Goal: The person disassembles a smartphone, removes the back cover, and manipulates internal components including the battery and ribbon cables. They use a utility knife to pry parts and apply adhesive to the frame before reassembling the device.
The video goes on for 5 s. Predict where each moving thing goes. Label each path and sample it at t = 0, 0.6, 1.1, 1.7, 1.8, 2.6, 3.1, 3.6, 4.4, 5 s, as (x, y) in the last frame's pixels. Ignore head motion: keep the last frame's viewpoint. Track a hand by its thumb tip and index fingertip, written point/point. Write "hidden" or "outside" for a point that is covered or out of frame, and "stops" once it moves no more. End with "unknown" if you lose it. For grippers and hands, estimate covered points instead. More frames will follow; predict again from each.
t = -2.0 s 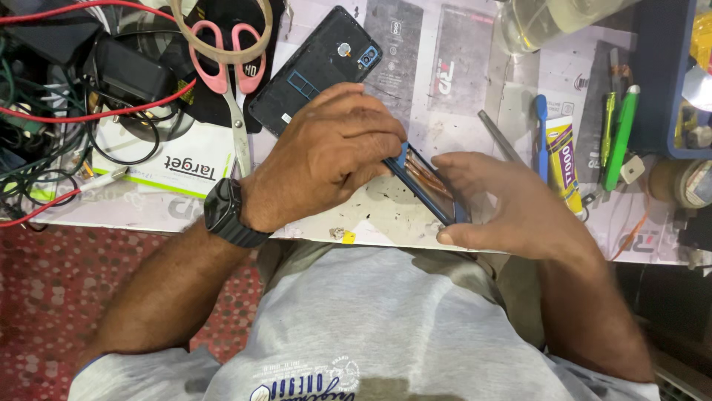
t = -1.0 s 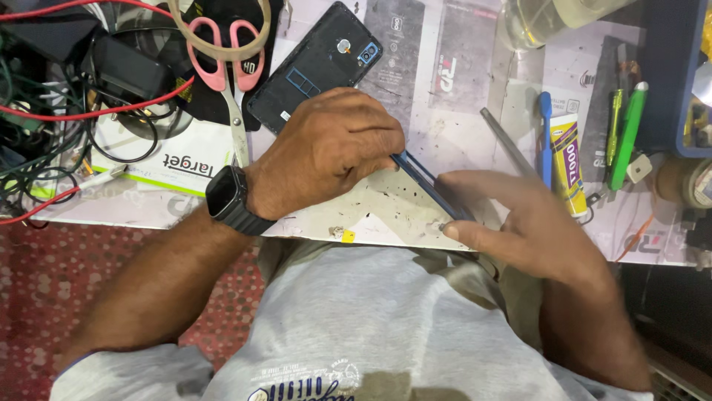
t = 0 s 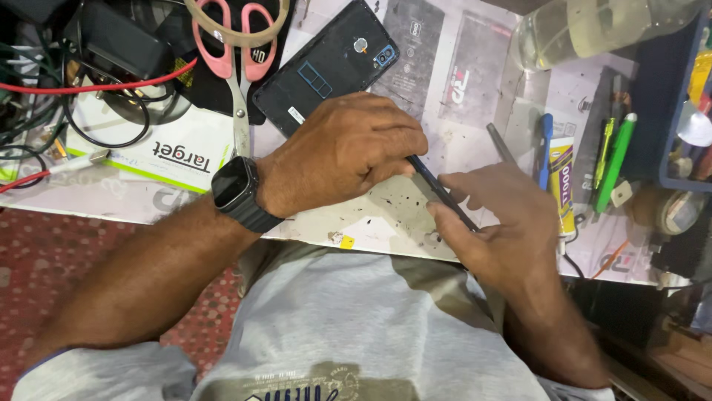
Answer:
blue phone mid-frame: (432, 182) (421, 177) (424, 177) (425, 180) (424, 180) (415, 194) (408, 176) (412, 174) (515, 194) (463, 190)
opened phone body with orange ribbon cables: (432, 182) (423, 180) (424, 181) (423, 183) (423, 183) (417, 196) (408, 177) (411, 179) (426, 200) (426, 200)
left hand: (410, 177)/(421, 146) (403, 176)/(412, 148) (405, 171)/(414, 152) (406, 177)/(419, 160) (408, 178)/(418, 160) (380, 181)/(396, 173) (369, 186)/(377, 172) (363, 169)/(383, 157) (497, 129)/(513, 90) (453, 104)/(457, 104)
right hand: (437, 211)/(447, 177) (434, 199)/(439, 176) (432, 199)/(441, 180) (432, 200)/(441, 183) (432, 200)/(440, 182) (435, 241)/(437, 194) (412, 233)/(429, 187) (411, 229)/(437, 177) (584, 235)/(472, 201) (505, 192)/(464, 181)

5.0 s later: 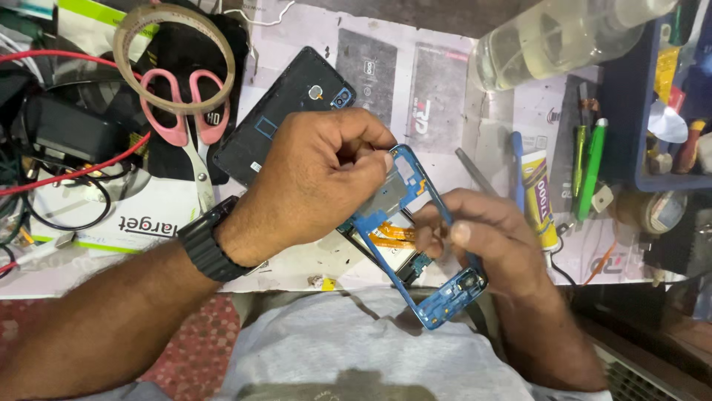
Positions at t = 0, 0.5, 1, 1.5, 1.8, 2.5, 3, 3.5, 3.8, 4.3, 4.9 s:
blue phone mid-frame: (414, 236) (403, 229) (400, 229) (399, 229) (403, 226) (429, 273) (433, 276) (418, 272) (415, 265) (409, 260) (411, 256)
left hand: (385, 159)/(391, 157) (374, 162)/(382, 153) (373, 164)/(380, 160) (374, 164)/(379, 162) (370, 156)/(380, 132) (398, 214)/(400, 217) (399, 217)/(399, 228) (404, 225)/(410, 220) (406, 216)/(404, 215) stops
right hand: (459, 230)/(423, 218) (448, 210)/(424, 219) (441, 212)/(421, 223) (437, 212)/(419, 222) (444, 224)/(423, 221) (448, 244)/(423, 245) (448, 241)/(427, 244) (439, 247)/(419, 247) (433, 242)/(421, 240) (431, 239)/(415, 235) (432, 236)/(419, 232)

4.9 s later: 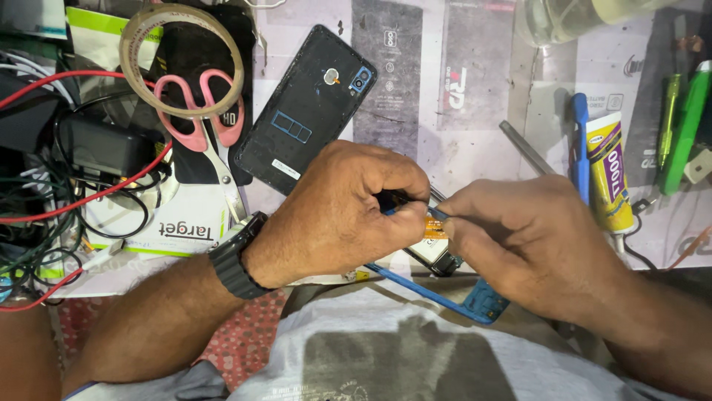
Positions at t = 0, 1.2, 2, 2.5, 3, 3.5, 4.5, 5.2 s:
blue phone mid-frame: (428, 254) (437, 228) (457, 222) (461, 228) (467, 236) (464, 232) (454, 229) (453, 239)
left hand: (420, 208)/(416, 206) (430, 220)/(426, 211) (424, 230)/(441, 204) (448, 237)/(445, 218) (448, 240)/(442, 224) (448, 239)/(439, 220) (442, 233)/(436, 204) (443, 237)/(439, 213)
right hand: (455, 230)/(441, 225) (451, 227)/(453, 221) (481, 228)/(494, 216) (481, 229)/(492, 220) (477, 237)/(498, 224) (473, 235)/(494, 227) (466, 247)/(472, 227) (461, 253)/(477, 237)

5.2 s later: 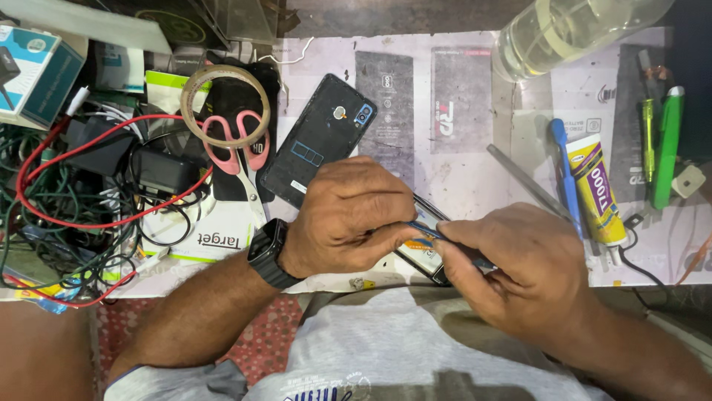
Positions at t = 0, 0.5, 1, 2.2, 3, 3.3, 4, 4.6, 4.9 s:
blue phone mid-frame: (429, 234) (431, 230) (426, 228) (431, 218) (424, 222) (421, 226) (414, 234) stops
left hand: (420, 232)/(413, 210) (422, 232)/(417, 195) (418, 236)/(405, 167) (411, 206)/(403, 177) (419, 204)/(402, 175) (415, 198)/(399, 177) (413, 213)/(414, 205) stops
right hand: (441, 248)/(449, 231) (439, 251)/(448, 230) (438, 253)/(446, 229) (439, 221)/(441, 214) (439, 213)/(435, 218) (436, 212)/(431, 211) (435, 224)/(425, 221) stops

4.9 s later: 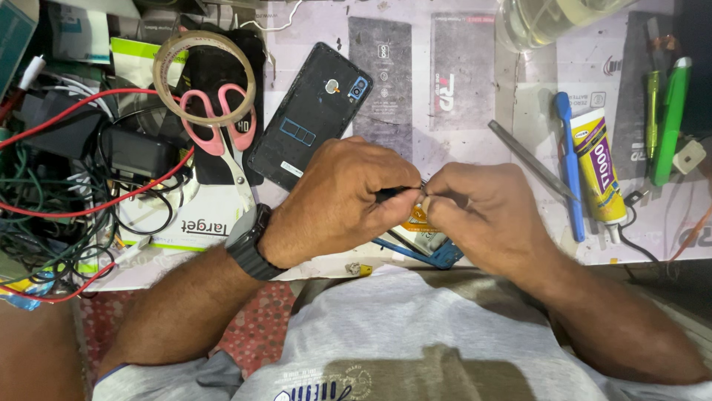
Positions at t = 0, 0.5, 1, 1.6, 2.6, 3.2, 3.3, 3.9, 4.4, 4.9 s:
blue phone mid-frame: (414, 221) (423, 213) (415, 215) (414, 221) (414, 221) (414, 217) (413, 216) (438, 207) stops
left hand: (415, 198)/(414, 190) (389, 173)/(413, 113) (391, 192)/(418, 119) (399, 212)/(414, 137) (406, 241)/(423, 148) (401, 241)/(431, 145) (388, 238)/(425, 142) (426, 216)/(423, 190) (415, 207)/(418, 185) (425, 213)/(417, 190)
right hand: (436, 205)/(427, 206) (454, 188)/(442, 196) (455, 191)/(444, 200) (450, 191)/(437, 198) (458, 198)/(451, 204) (459, 201)/(449, 205) (459, 206)/(451, 206) (445, 216)/(457, 200) (448, 218)/(466, 200) (447, 222)/(466, 206)

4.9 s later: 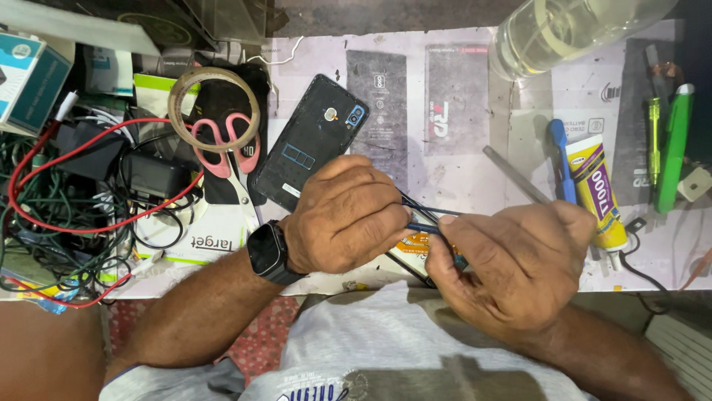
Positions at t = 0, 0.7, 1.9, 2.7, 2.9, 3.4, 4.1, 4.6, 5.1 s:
blue phone mid-frame: (428, 223) (426, 226) (423, 217) (415, 226) (422, 228) (412, 225) (358, 180) (351, 185) (384, 199)
left hand: (414, 232)/(403, 210) (416, 238)/(406, 214) (405, 212)/(404, 191) (396, 199)/(403, 148) (386, 199)/(403, 127) (380, 211)/(402, 127) (358, 150)/(381, 89) (334, 120)/(387, 121) (375, 147)/(416, 131)
right hand: (435, 240)/(450, 225) (431, 241)/(448, 226) (436, 217)/(442, 207) (444, 204)/(432, 209) (451, 203)/(438, 210) (452, 199)/(435, 207) (567, 182)/(581, 159) (704, 169)/outside (655, 177)/(691, 164)

